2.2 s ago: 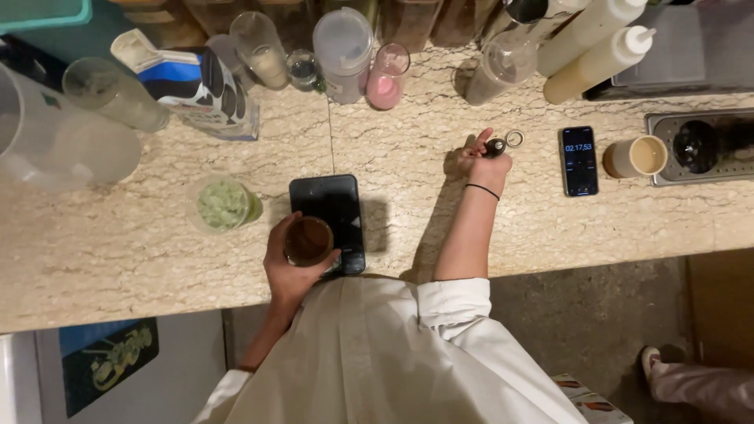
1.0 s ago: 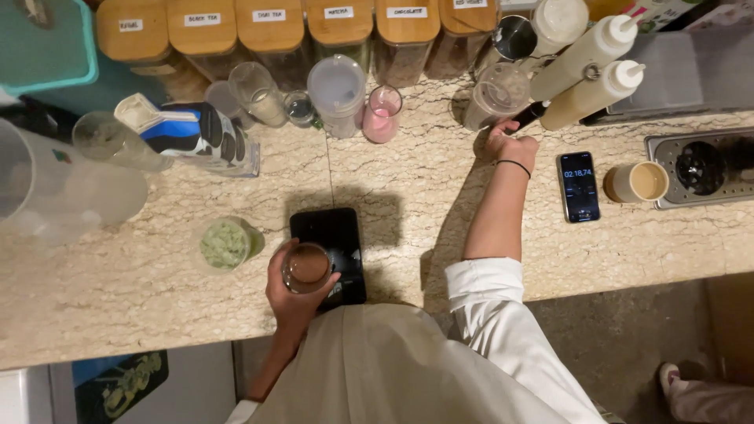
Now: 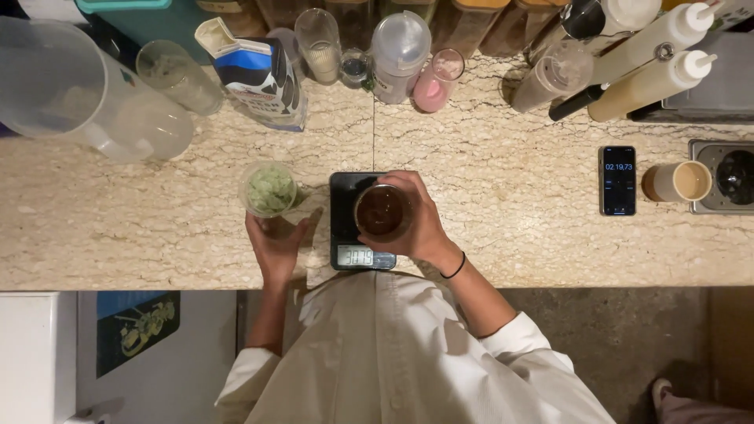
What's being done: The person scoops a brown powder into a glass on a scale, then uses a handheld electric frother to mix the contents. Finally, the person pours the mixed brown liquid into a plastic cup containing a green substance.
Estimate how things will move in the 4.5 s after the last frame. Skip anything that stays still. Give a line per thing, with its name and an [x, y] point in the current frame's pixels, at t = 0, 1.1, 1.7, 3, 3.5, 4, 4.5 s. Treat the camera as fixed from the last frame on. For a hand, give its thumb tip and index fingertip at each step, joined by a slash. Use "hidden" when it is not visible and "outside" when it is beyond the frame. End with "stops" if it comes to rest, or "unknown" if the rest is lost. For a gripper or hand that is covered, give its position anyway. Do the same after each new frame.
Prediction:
ribbed drinking glass: [383, 212] [433, 211] [416, 215] [406, 219] [401, 217] [418, 212] [394, 236]
left hand: [317, 209]/[254, 187] [343, 253]/[321, 231] [365, 281]/[386, 269] [296, 246]/[293, 237] [292, 245]/[293, 235] [154, 231]/[154, 220] [12, 1]/outside
right hand: [358, 233]/[383, 179] [412, 231]/[446, 181] [408, 230]/[425, 188] [419, 240]/[401, 191] [412, 239]/[395, 189] [396, 242]/[428, 174] [366, 260]/[421, 202]

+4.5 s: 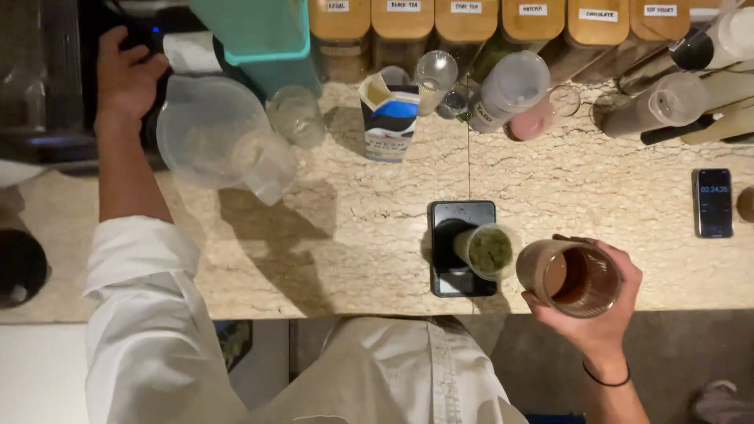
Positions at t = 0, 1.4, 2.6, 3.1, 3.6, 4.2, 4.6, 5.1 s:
ribbed drinking glass: [568, 277] [558, 253] [539, 256] [520, 258] [513, 246] [551, 240] [528, 248] [543, 235]
left hand: [164, 56]/[125, 29] [349, 266]/[348, 265] [344, 267]/[343, 269] stops
right hand: [531, 298]/[604, 246] [556, 272]/[565, 230] [555, 272]/[533, 237] [542, 276]/[508, 241] [539, 250]/[511, 216] [569, 252]/[543, 218] [556, 261]/[524, 228] [564, 250]/[534, 214]

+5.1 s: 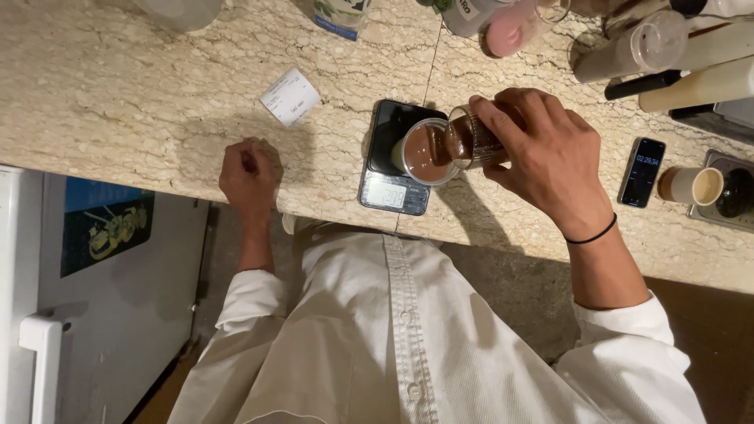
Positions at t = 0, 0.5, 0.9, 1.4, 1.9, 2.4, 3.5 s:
ribbed drinking glass: [481, 135] [490, 154] [477, 148] [470, 123] [485, 132] [545, 124] [586, 110]
right hand: [496, 160]/[477, 102] [508, 177]/[489, 123] [489, 170]/[475, 113] [480, 143]/[466, 91] [483, 169]/[492, 95] [498, 161]/[578, 81] [549, 122]/[628, 91]

